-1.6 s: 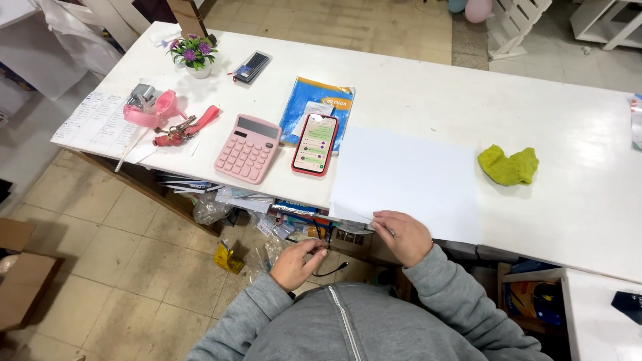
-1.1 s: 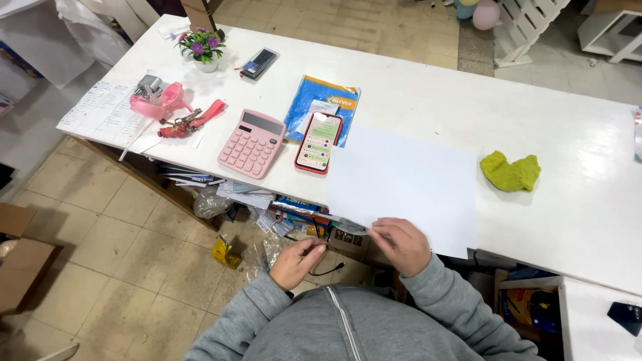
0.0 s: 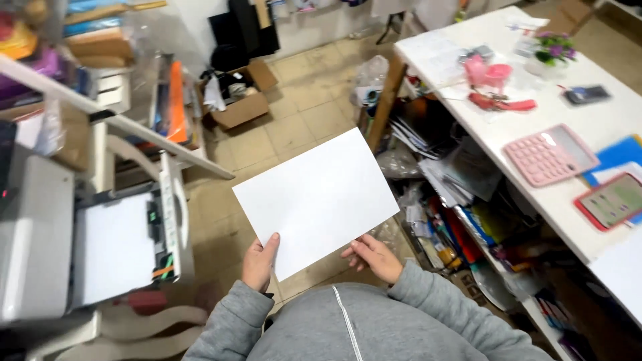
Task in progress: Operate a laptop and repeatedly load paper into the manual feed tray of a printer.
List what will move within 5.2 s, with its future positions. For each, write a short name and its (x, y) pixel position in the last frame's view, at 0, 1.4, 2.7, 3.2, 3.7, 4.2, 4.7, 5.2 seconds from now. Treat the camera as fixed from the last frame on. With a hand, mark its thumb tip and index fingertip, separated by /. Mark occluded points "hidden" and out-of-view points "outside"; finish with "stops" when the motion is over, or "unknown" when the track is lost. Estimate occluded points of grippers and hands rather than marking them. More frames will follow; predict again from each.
white paper sheet: (316, 203) (111, 236) (110, 239) (102, 244) (100, 244) (94, 248) (88, 246) (80, 245)
left hand: (276, 235)/(280, 235) (150, 281)/(157, 281) (151, 278)/(157, 281) (148, 283)/(152, 288) (137, 290)/(136, 299) (136, 290)/(138, 296) (118, 280)/(102, 301) (142, 266)/(142, 272)
right hand: (355, 243)/(349, 249) (159, 213)/(164, 217) (144, 208)/(145, 198) (140, 219)/(130, 203) (142, 224)/(133, 216) (139, 228)/(131, 223) (144, 235)/(131, 230) (129, 246)/(125, 240)

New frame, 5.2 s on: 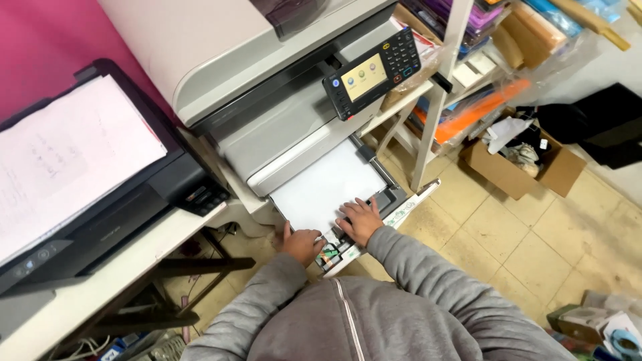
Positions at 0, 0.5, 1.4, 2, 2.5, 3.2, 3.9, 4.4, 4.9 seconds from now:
left hand: (325, 240)/(319, 237) (379, 288)/(381, 283) outside outside outside outside outside outside outside
right hand: (340, 223)/(343, 209) (394, 307)/(400, 295) outside outside outside outside outside outside outside

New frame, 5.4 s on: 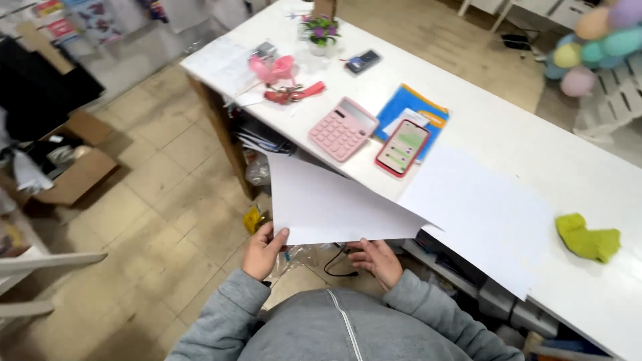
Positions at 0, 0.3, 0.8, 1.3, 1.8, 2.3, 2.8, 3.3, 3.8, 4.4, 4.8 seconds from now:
white paper sheet: (341, 206) (214, 216) outside outside outside outside outside outside outside stops
left hand: (285, 230)/(287, 224) (165, 280)/(172, 273) outside outside outside outside outside outside outside outside (157, 290)/(163, 281)
right hand: (362, 242)/(355, 236) (280, 236)/(277, 243) (86, 289)/(93, 294) outside outside outside outside outside outside (30, 358)/(33, 347) (184, 297)/(188, 286)

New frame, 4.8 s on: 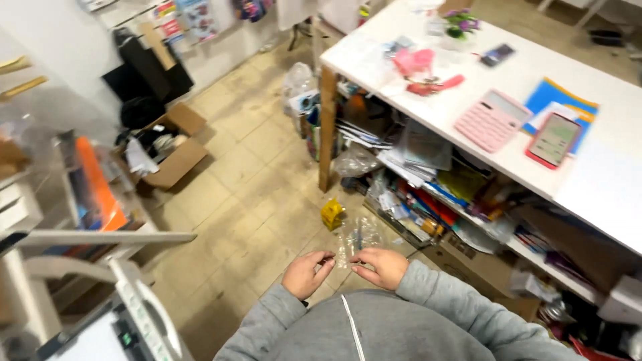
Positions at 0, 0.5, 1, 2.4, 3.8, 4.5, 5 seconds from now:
white paper sheet: (607, 186) (607, 186) outside (617, 215) (191, 297) (126, 357) outside
left hand: (332, 263)/(332, 255) (475, 238)/(472, 232) (550, 239)/(542, 234) (542, 215)/(541, 213) outside outside outside
right hand: (356, 271)/(353, 262) (511, 238)/(510, 228) (612, 231)/(620, 218) (572, 270)/(572, 263) (223, 304)/(227, 305) (137, 325)/(151, 325) (129, 337)/(142, 338)

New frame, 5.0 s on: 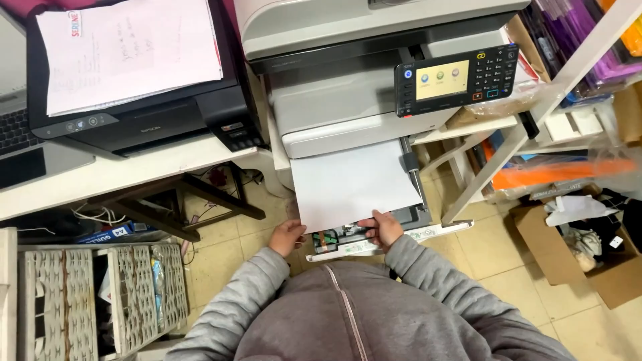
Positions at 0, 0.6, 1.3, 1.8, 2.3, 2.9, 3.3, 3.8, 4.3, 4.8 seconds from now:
left hand: (304, 226)/(304, 222) (306, 217)/(305, 212) (322, 229)/(317, 224) (308, 242)/(304, 228) (202, 287)/(203, 272) (74, 336)/(84, 320) (30, 288)/(39, 276) (13, 218)/outside (11, 218)/outside (8, 216)/outside
right hand: (374, 210)/(368, 218) (377, 206)/(370, 208) (381, 201)/(364, 205) (338, 227)/(335, 219) (232, 260)/(231, 252) (96, 308)/(101, 301) (52, 256)/(54, 250) (15, 194)/(10, 176) (16, 191)/(13, 171) (12, 192)/(4, 168)

